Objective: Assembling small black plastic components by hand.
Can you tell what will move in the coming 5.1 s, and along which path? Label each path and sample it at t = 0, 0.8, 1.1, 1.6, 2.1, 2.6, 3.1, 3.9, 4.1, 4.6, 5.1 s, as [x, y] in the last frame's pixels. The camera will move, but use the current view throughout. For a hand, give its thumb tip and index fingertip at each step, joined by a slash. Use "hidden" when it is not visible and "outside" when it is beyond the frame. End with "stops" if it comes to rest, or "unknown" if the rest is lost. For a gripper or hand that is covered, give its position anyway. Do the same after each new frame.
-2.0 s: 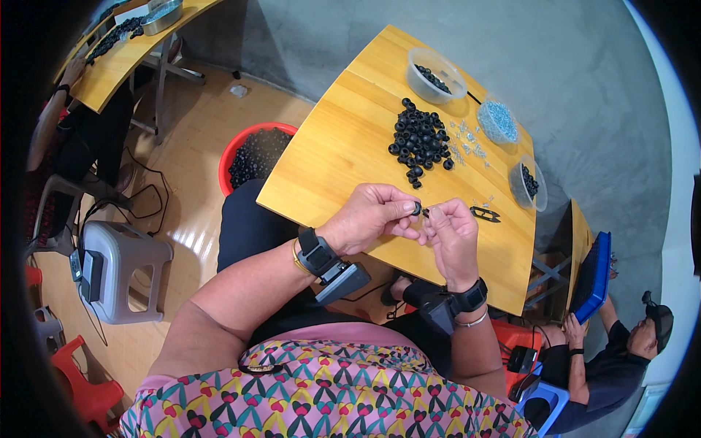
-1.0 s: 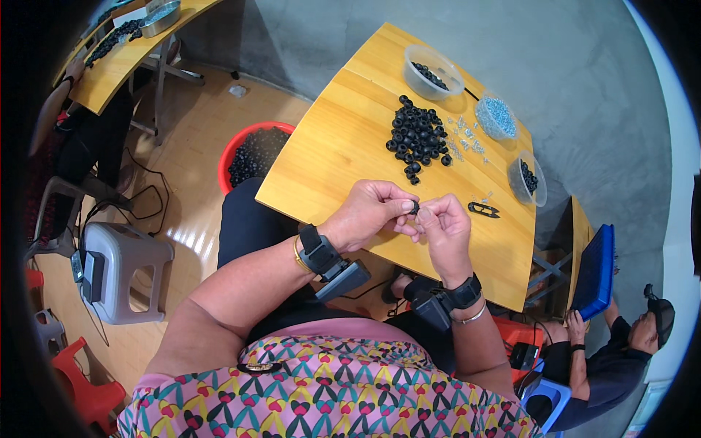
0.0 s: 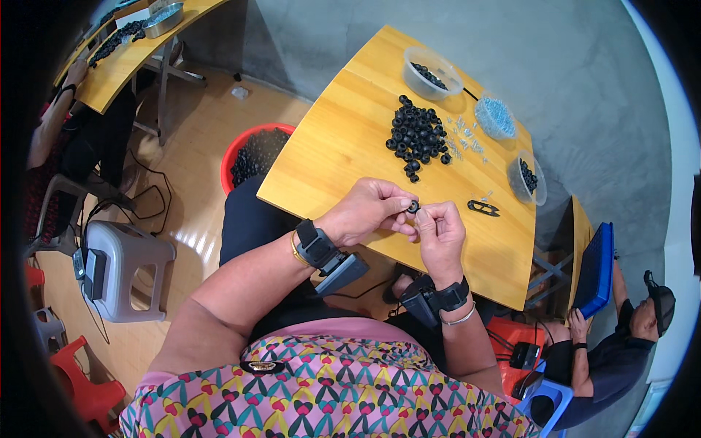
left hand: [406, 202]/[415, 206] [403, 197]/[413, 202] [406, 200]/[415, 202] [403, 194]/[412, 200] [407, 199]/[411, 203] [408, 203]/[413, 205] [407, 205]/[407, 181] [409, 210]/[417, 197] [410, 215]/[419, 207] [406, 202]/[418, 207] [427, 263]/[444, 198]

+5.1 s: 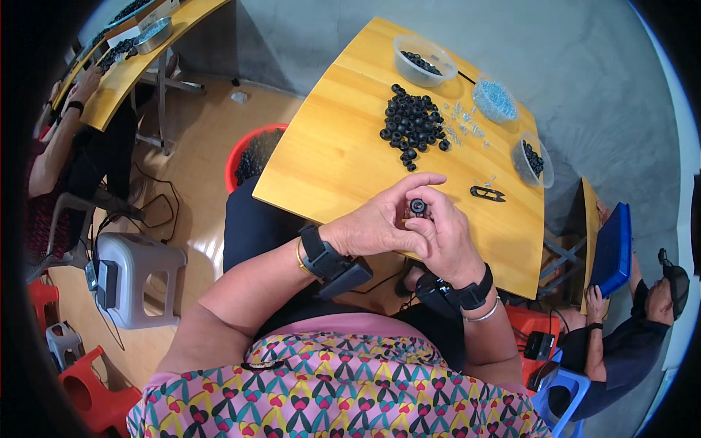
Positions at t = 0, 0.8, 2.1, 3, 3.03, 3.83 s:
black round plastic shell: [417, 206] [420, 216] [434, 221] [440, 224] [439, 222] [436, 211]
left hand: [426, 254]/[442, 184] [440, 243]/[437, 217] [445, 275]/[451, 202] [429, 210]/[433, 224] [429, 211]/[433, 224] [426, 209]/[431, 218]
right hand: [410, 224]/[413, 197] [418, 227]/[413, 208] [419, 237]/[425, 212] [429, 232]/[431, 205] [429, 232]/[430, 206] [443, 220]/[445, 219]

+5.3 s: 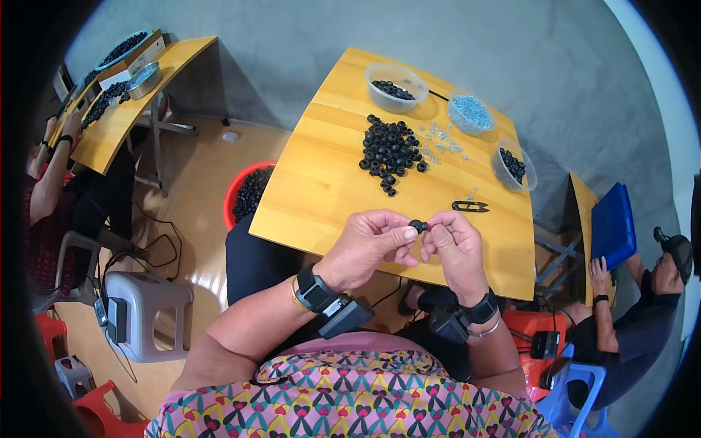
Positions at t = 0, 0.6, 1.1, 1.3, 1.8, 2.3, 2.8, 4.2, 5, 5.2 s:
black round plastic shell: [422, 166] [422, 166] [422, 166] [422, 166] [422, 166] [422, 166] [422, 166] [404, 222] [397, 213] [394, 212]
left hand: [409, 232]/[414, 232] [409, 234]/[414, 239] [404, 231]/[409, 234] [403, 232]/[409, 237] [400, 233]/[408, 243] [401, 224]/[411, 231] [402, 229]/[411, 236] [393, 224]/[401, 221] [387, 217]/[402, 209] [385, 215]/[399, 210]
right hand: [439, 227]/[430, 224] [426, 234]/[425, 231] [440, 219]/[427, 228] [427, 224]/[421, 234] [413, 242]/[413, 230] [501, 169]/[509, 157] [423, 176]/[425, 166] [414, 228]/[405, 212] [435, 200]/[436, 198] [425, 214]/[426, 213]

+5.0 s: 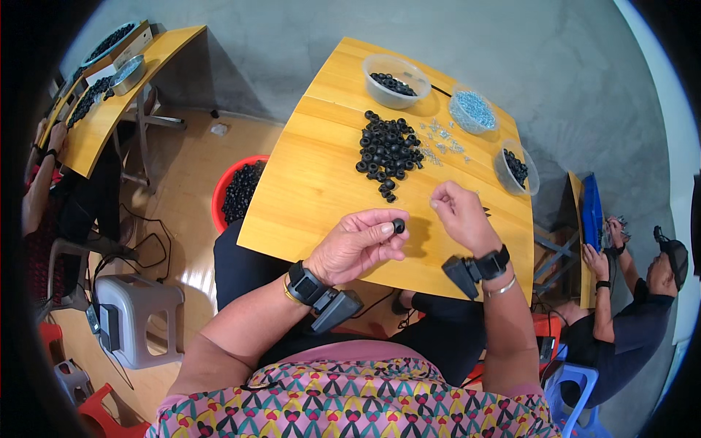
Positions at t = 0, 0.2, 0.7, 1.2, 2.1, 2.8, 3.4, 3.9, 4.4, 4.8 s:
black round plastic shell: [399, 226] [396, 223] [402, 235] [397, 226] [400, 205] [420, 229] [451, 342] [461, 353] [454, 351] [456, 349]
small black plastic plunger: hidden hidden hidden hidden hidden [453, 219] [456, 322] [462, 327] [456, 323] [461, 320]
left hand: [386, 227]/[402, 218] [384, 224]/[399, 218] [393, 234]/[403, 228] [388, 229]/[400, 223] [390, 208]/[399, 204] [403, 229]/[418, 220] [426, 316]/[446, 307] [439, 328]/[457, 313] [426, 324]/[449, 314] [429, 323]/[448, 314]
right hand: [436, 204]/[437, 202] [428, 223]/[429, 222] [419, 237]/[420, 234] [427, 203]/[430, 201] [429, 98]/[436, 102] [452, 227]/[459, 217] [460, 331]/[470, 325] [464, 335]/[477, 333] [456, 330]/[463, 324] [460, 331]/[467, 321]

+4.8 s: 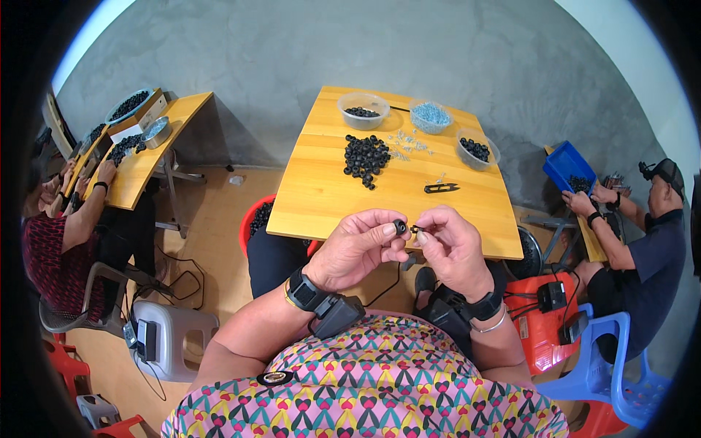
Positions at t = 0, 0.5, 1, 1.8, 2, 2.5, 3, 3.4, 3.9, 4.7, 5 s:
small black plastic plunger: [415, 229] [412, 232] [406, 241] [410, 234] [408, 236] [410, 234] [406, 236] [406, 240] hidden hidden hidden
right hand: [419, 239]/[419, 228] [421, 242]/[421, 229] [414, 248]/[415, 242] [412, 242]/[417, 239] [414, 240]/[417, 240] [413, 242]/[417, 234] [411, 243]/[415, 238] [409, 246]/[413, 243] [400, 250]/[405, 249] stops

